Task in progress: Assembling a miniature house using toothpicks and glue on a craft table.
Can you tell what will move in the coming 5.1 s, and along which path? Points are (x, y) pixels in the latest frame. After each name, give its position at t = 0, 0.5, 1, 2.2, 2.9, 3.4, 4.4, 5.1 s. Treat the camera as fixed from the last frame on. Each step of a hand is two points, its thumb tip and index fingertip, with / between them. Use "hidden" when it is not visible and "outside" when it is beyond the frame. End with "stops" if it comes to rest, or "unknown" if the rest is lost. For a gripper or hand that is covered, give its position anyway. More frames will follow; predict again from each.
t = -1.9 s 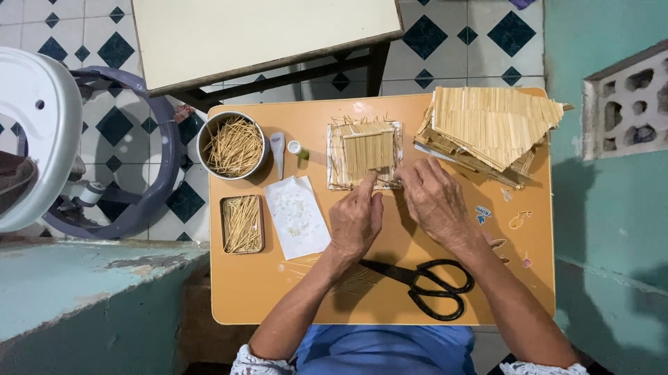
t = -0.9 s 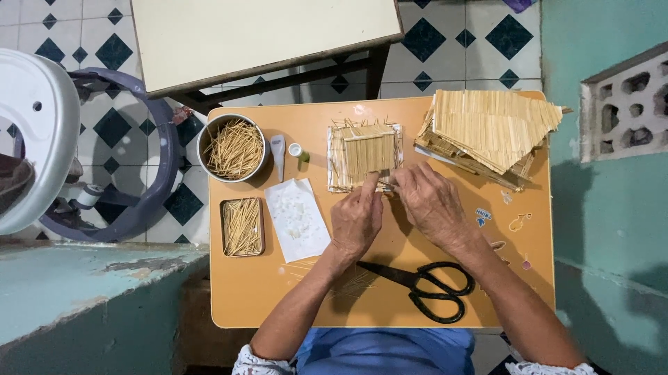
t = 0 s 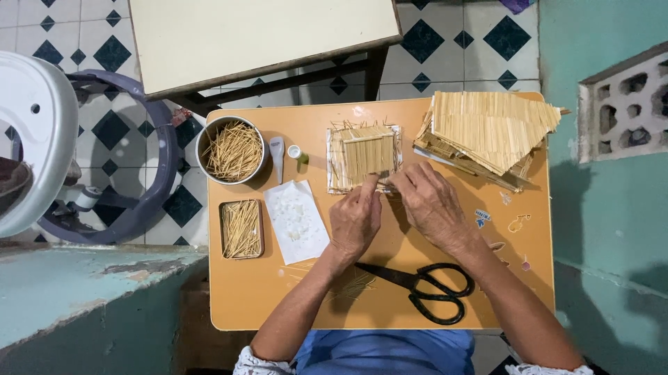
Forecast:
left hand: (375, 195)/(378, 176) (376, 198)/(376, 178) (374, 197)/(373, 179) (239, 235)/(233, 230) (235, 232)/(232, 236) (231, 250)/(234, 224) (354, 255)/(363, 251) (321, 185)/(314, 162)
right hand: (409, 190)/(398, 188) (410, 192)/(398, 187) (408, 191)/(395, 179) (369, 230)/(370, 229) (369, 272)/(372, 274) (363, 278)/(365, 280) (367, 253)/(375, 256) (418, 187)/(418, 194)

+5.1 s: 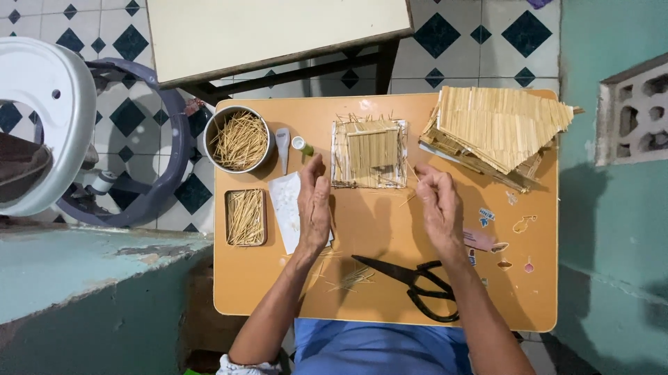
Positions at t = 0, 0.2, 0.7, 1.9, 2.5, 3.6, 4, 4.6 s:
small toothpick house on a white square base: (369, 153) (369, 153) (384, 163) stops
single toothpick: (414, 172) (412, 170) hidden hidden hidden (387, 238) hidden hidden
left hand: (323, 176)/(318, 154) (327, 175)/(323, 154) (341, 192)/(345, 171) (351, 194)/(357, 189) (351, 191)/(356, 185) (354, 186)/(360, 188) (355, 185)/(360, 184) (359, 191)/(359, 185)
right hand: (421, 182)/(421, 189) (416, 181)/(416, 186) (433, 180)/(432, 184) (396, 198)/(396, 201) (394, 202)/(399, 212) (404, 235)/(401, 240) (384, 219)/(370, 208) (364, 216)/(363, 180)

